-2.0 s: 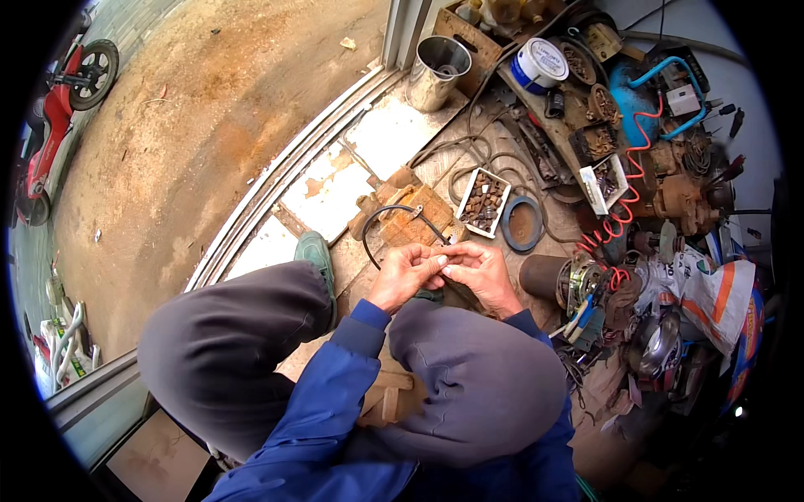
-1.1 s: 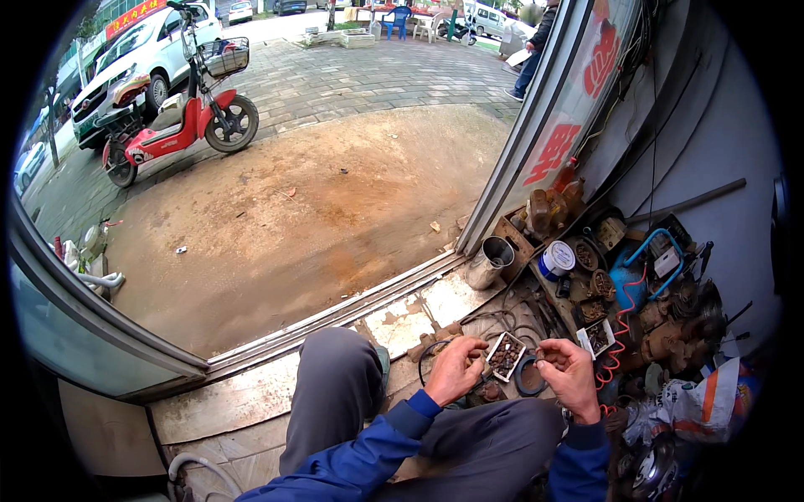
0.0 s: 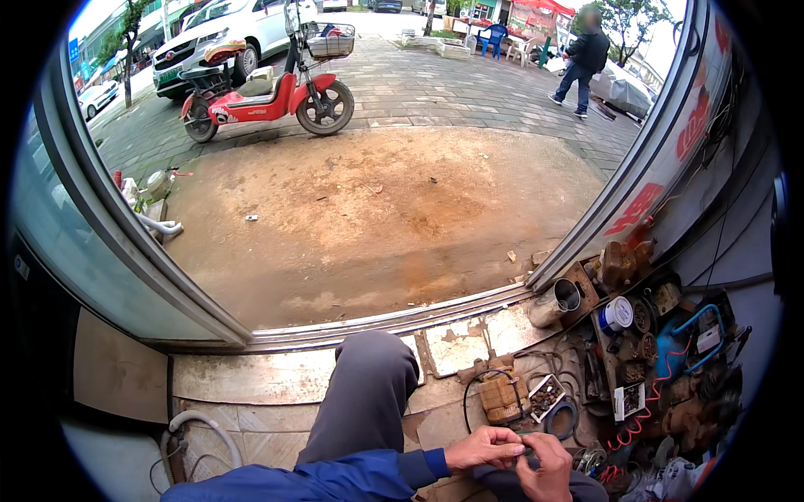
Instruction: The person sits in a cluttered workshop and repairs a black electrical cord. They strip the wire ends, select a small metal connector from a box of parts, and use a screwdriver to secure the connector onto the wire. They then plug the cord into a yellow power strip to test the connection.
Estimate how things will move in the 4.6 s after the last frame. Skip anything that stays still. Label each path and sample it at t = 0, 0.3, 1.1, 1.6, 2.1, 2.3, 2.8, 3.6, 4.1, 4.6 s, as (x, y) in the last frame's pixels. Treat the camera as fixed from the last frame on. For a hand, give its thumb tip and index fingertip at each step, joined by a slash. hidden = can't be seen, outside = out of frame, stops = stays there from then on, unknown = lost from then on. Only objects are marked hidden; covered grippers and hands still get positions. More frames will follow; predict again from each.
small rusty metal clamp: (526, 449) (527, 449) (520, 450) (518, 457) (522, 451) (521, 448) (509, 428) (508, 424) (493, 398) (490, 391)
black electrical cord: (466, 393) (466, 393) (466, 393) (466, 393) (466, 393) (466, 393) (466, 393) (477, 371) (484, 387) (481, 388)
left hand: (518, 446)/(523, 449) (521, 448)/(519, 453) (509, 457)/(516, 449) (510, 462)/(514, 457) (513, 452)/(517, 453) (513, 448)/(518, 450) (502, 424)/(503, 433) (485, 373)/(482, 358) (491, 383)/(490, 381) (492, 388)/(490, 389)
right hand: (522, 456)/(525, 440) (524, 457)/(523, 442) (521, 461)/(532, 443) (518, 468)/(529, 450) (518, 461)/(531, 443) (518, 456)/(532, 440) (509, 435)/(521, 425) (505, 425)/(510, 424) (492, 398)/(498, 396) (486, 396)/(491, 388)

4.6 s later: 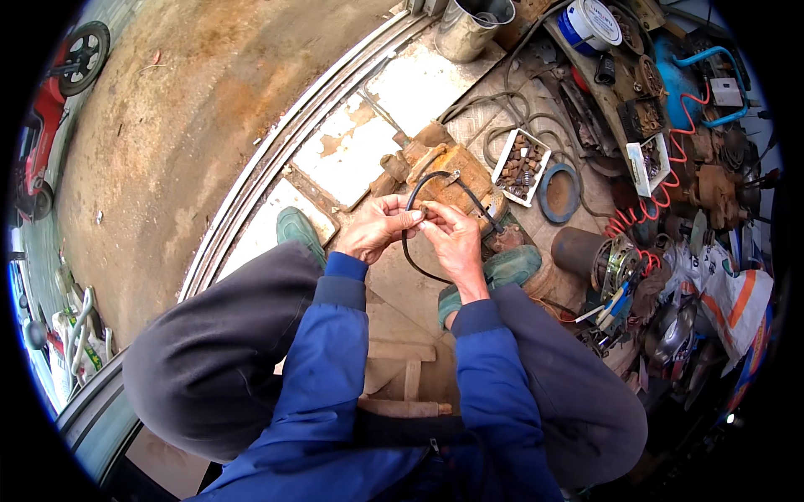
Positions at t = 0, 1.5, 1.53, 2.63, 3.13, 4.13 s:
small rusty metal clamp: (422, 212) (423, 216) (424, 215) (421, 210) (411, 200) (404, 198)
black electrical cord: (407, 211) (401, 209) (402, 209) (403, 206) (396, 199) (389, 205)
left hand: (420, 210)/(422, 207) (420, 216)/(420, 213) (420, 216)/(420, 212) (417, 208)/(422, 204) (408, 200)/(412, 200) (400, 194)/(406, 190)
right hand: (421, 223)/(422, 203) (420, 223)/(422, 205) (420, 222)/(422, 204) (422, 221)/(420, 199) (415, 212)/(415, 189) (414, 205)/(418, 188)

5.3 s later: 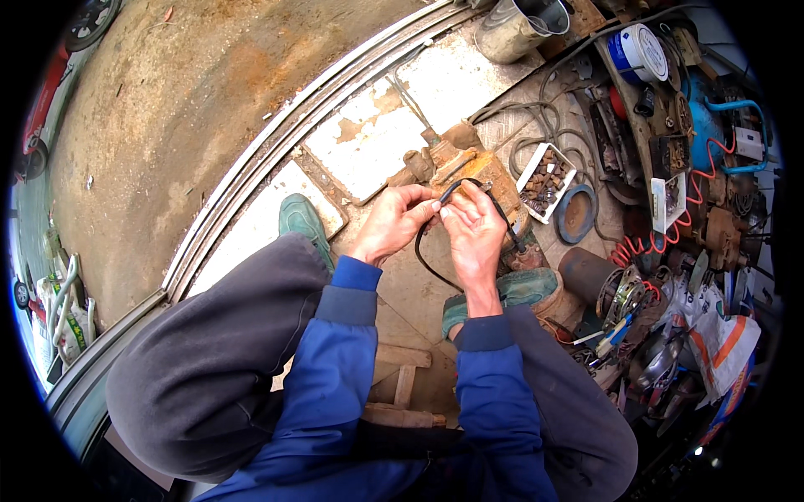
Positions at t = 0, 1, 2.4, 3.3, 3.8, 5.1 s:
small rusty metal clamp: (441, 203) (445, 204) (448, 205) (460, 209) (429, 186) (453, 169)
black electrical cord: (428, 217) (432, 223) (436, 218) (441, 210) (425, 189) (447, 170)
left hand: (438, 205)/(441, 204) (439, 212)/(445, 195) (448, 206)/(454, 197) (453, 213)/(449, 183) (427, 194)/(426, 182) (446, 178)/(451, 164)
right hand: (446, 210)/(463, 183) (450, 188)/(458, 176) (456, 202)/(463, 189) (468, 205)/(472, 190) (469, 188)/(466, 158) (489, 177)/(482, 163)

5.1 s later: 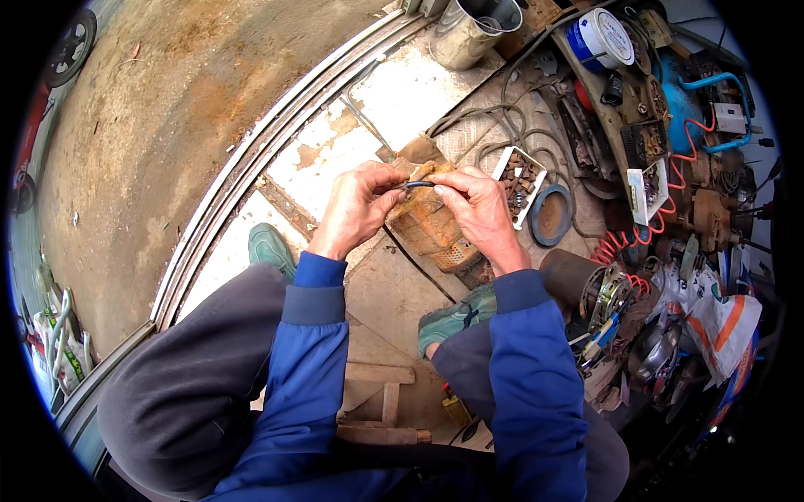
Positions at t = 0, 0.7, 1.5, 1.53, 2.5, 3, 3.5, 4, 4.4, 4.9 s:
black electrical cord: (401, 188) (387, 248) (393, 254) (393, 254) (389, 258) (388, 260) stops
left hand: (400, 196)/(405, 182) (442, 187)/(441, 180) (450, 182)/(448, 177) (450, 181)/(447, 177) (444, 192)/(447, 186) (431, 212)/(437, 190) (429, 204)/(436, 189) (430, 208)/(435, 190) stops
right hand: (444, 191)/(436, 177) (453, 199)/(451, 186) (457, 207)/(460, 200) (457, 207)/(460, 201) (451, 215)/(455, 202) (452, 213)/(453, 204) (446, 213)/(452, 204) (446, 205)/(447, 198) stops

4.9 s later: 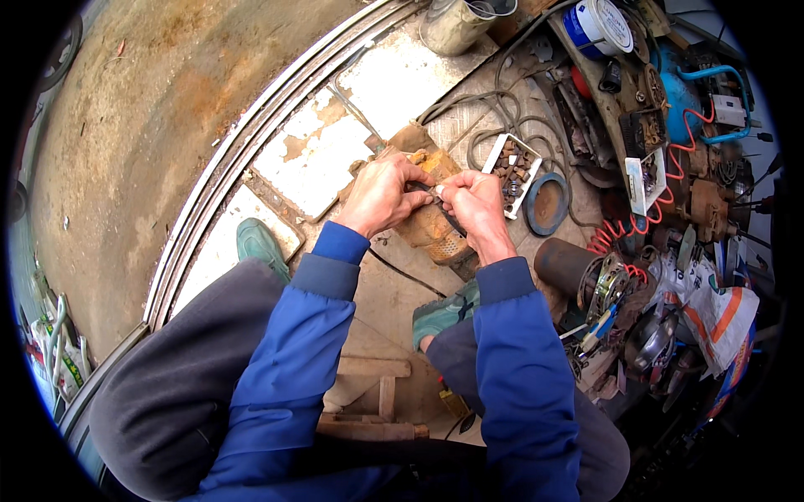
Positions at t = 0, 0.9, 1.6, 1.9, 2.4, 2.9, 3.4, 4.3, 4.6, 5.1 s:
black electrical cord: (379, 257) (378, 260) (366, 211) (372, 186) stops
left hand: (426, 199)/(426, 181) (427, 192)/(411, 179) (420, 180)/(397, 142) (292, 57)/(283, 12) (309, 421)/(316, 394) (291, 440)/(325, 407) (286, 385)/(330, 299) (318, 343)/(382, 250) (329, 353)/(400, 254) (320, 410)/(383, 322)
right hand: (440, 188)/(441, 189) (443, 189)/(441, 184) (585, 411)/(596, 395) (442, 407)/(441, 403) (473, 381)/(471, 375) (502, 214)/(500, 217) (591, 186)/(582, 182) (624, 141)/(603, 132) (625, 143)/(614, 135) (647, 180)/(629, 180)

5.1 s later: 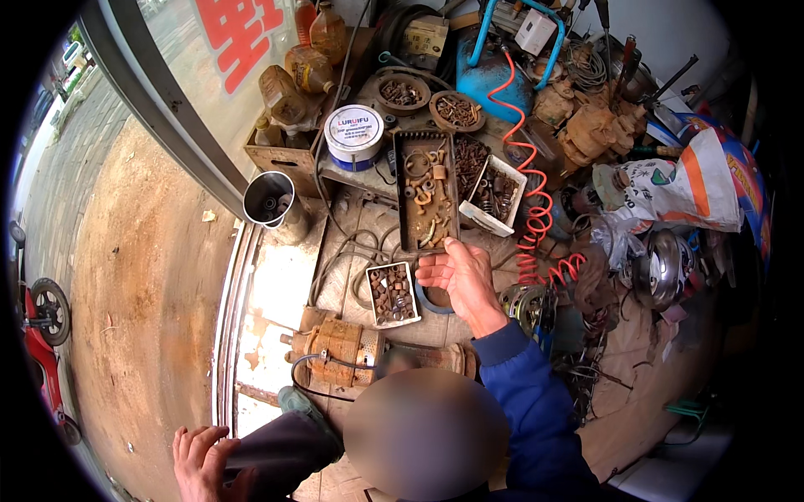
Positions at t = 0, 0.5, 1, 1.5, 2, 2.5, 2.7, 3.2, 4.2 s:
dark tray of rusty parts: (426, 191) (395, 251) (393, 263) (405, 244) (425, 162) (423, 153) stops
white box of screws and springs: (495, 195) (495, 195) (495, 195) (495, 195) (495, 195) (496, 192) (496, 193) (496, 203) (337, 410)
left hand: (237, 469)/(232, 439) (264, 498)/(240, 471) (251, 496)/(241, 470) (243, 487)/(237, 461) (232, 467)/(235, 442) (241, 458)/(236, 427) (241, 461)/(236, 430) (238, 468)/(236, 438) (224, 493)/(213, 434)
right hand: (450, 237)/(437, 251) (438, 287)/(429, 302) (437, 298)/(427, 311) (439, 278)/(424, 295) (437, 185)/(424, 201) (488, 206)/(464, 225) (495, 211)/(473, 230) (496, 225)/(481, 234) (421, 406)/(413, 402)

